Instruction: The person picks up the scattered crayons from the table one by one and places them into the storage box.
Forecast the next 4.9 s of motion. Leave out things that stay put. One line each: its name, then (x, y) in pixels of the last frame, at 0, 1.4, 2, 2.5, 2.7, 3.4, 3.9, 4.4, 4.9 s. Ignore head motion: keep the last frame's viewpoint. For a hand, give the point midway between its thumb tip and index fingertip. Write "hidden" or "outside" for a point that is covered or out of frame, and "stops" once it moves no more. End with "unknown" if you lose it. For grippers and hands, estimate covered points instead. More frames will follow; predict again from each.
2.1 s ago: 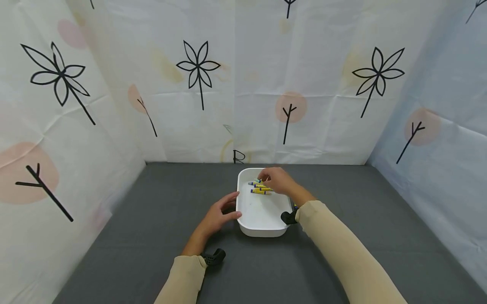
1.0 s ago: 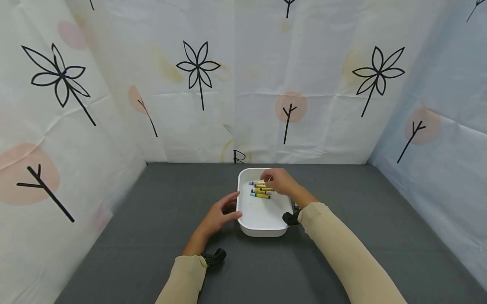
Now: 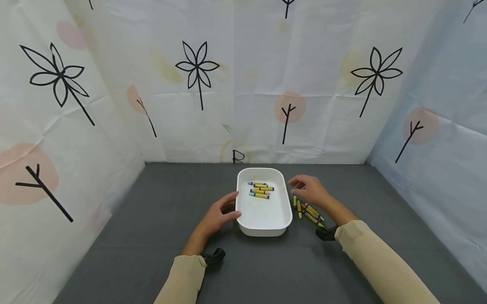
peach crayon with yellow wrapper: (314, 212) (314, 212) (319, 213) (323, 212) (322, 206) (305, 187) (289, 181) (274, 179) (263, 189)
right hand: (290, 189) (308, 206) (313, 210) (318, 207) (319, 200) (303, 182) (286, 175) (270, 176) (259, 188)

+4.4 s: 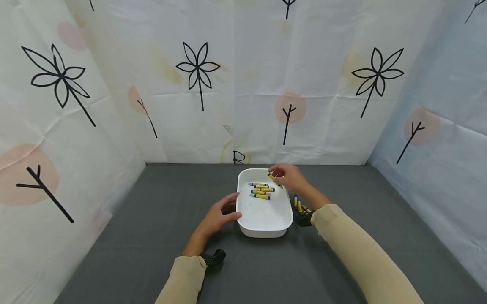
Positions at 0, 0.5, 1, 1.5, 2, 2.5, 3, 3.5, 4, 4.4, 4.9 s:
peach crayon with yellow wrapper: (275, 180) (264, 190) (262, 195) (262, 201) stops
orange crayon with yellow wrapper: (311, 213) (311, 213) (311, 213) (311, 213) (311, 213) (311, 213) (311, 213) (311, 213) (314, 214) (317, 214) (316, 203)
right hand: (271, 177) (260, 189) (258, 192) (260, 186) (275, 182) (289, 189) (301, 199) (305, 209) (307, 211) (312, 211) (311, 198)

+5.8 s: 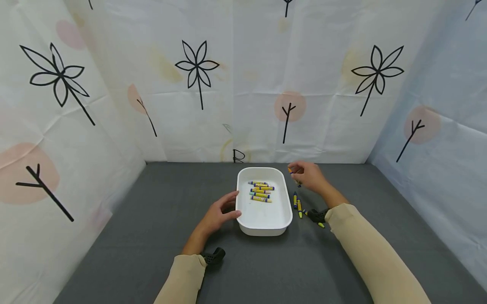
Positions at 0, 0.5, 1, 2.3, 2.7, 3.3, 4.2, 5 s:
orange crayon with yellow wrapper: (294, 177) (281, 176) (272, 179) (261, 197) stops
right hand: (290, 172) (277, 171) (266, 174) (264, 182) (274, 181) (291, 191) (302, 211) (309, 209)

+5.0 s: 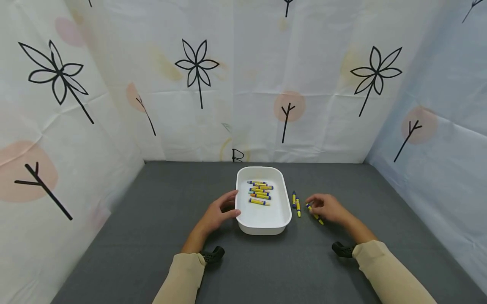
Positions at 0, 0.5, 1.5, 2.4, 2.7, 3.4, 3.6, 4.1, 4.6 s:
yellow crayon with yellow wrapper: (314, 214) (311, 200) (289, 181) (267, 184) (263, 188) (261, 201) stops
right hand: (308, 208) (307, 193) (284, 175) (260, 181) (258, 184) (269, 175) (276, 175) (291, 182) (298, 193)

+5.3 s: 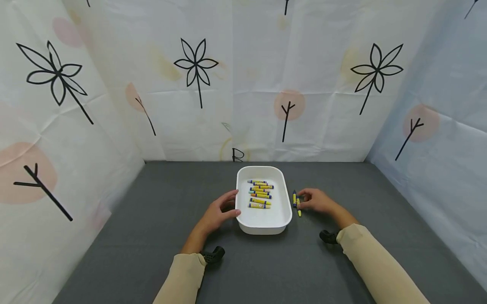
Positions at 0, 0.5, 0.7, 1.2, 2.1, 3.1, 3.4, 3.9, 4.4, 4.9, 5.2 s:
lime green crayon with yellow wrapper: (299, 207) (300, 207) (300, 207) (300, 199) (284, 177) (262, 189) (261, 199) stops
right hand: (297, 203) (298, 202) (299, 202) (299, 194) (282, 174) (259, 187) (260, 186) (269, 178) (282, 175) (292, 182) (294, 187)

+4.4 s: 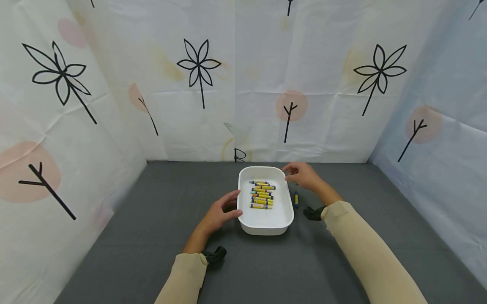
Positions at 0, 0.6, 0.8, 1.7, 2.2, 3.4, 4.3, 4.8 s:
blue crayon with yellow wrapper: (296, 200) (296, 200) (296, 200) (296, 199) (297, 199) (296, 180) (270, 185) (266, 196)
right hand: (284, 176) (294, 183) (296, 188) (296, 195) (297, 196) (296, 178) (267, 183) (262, 194)

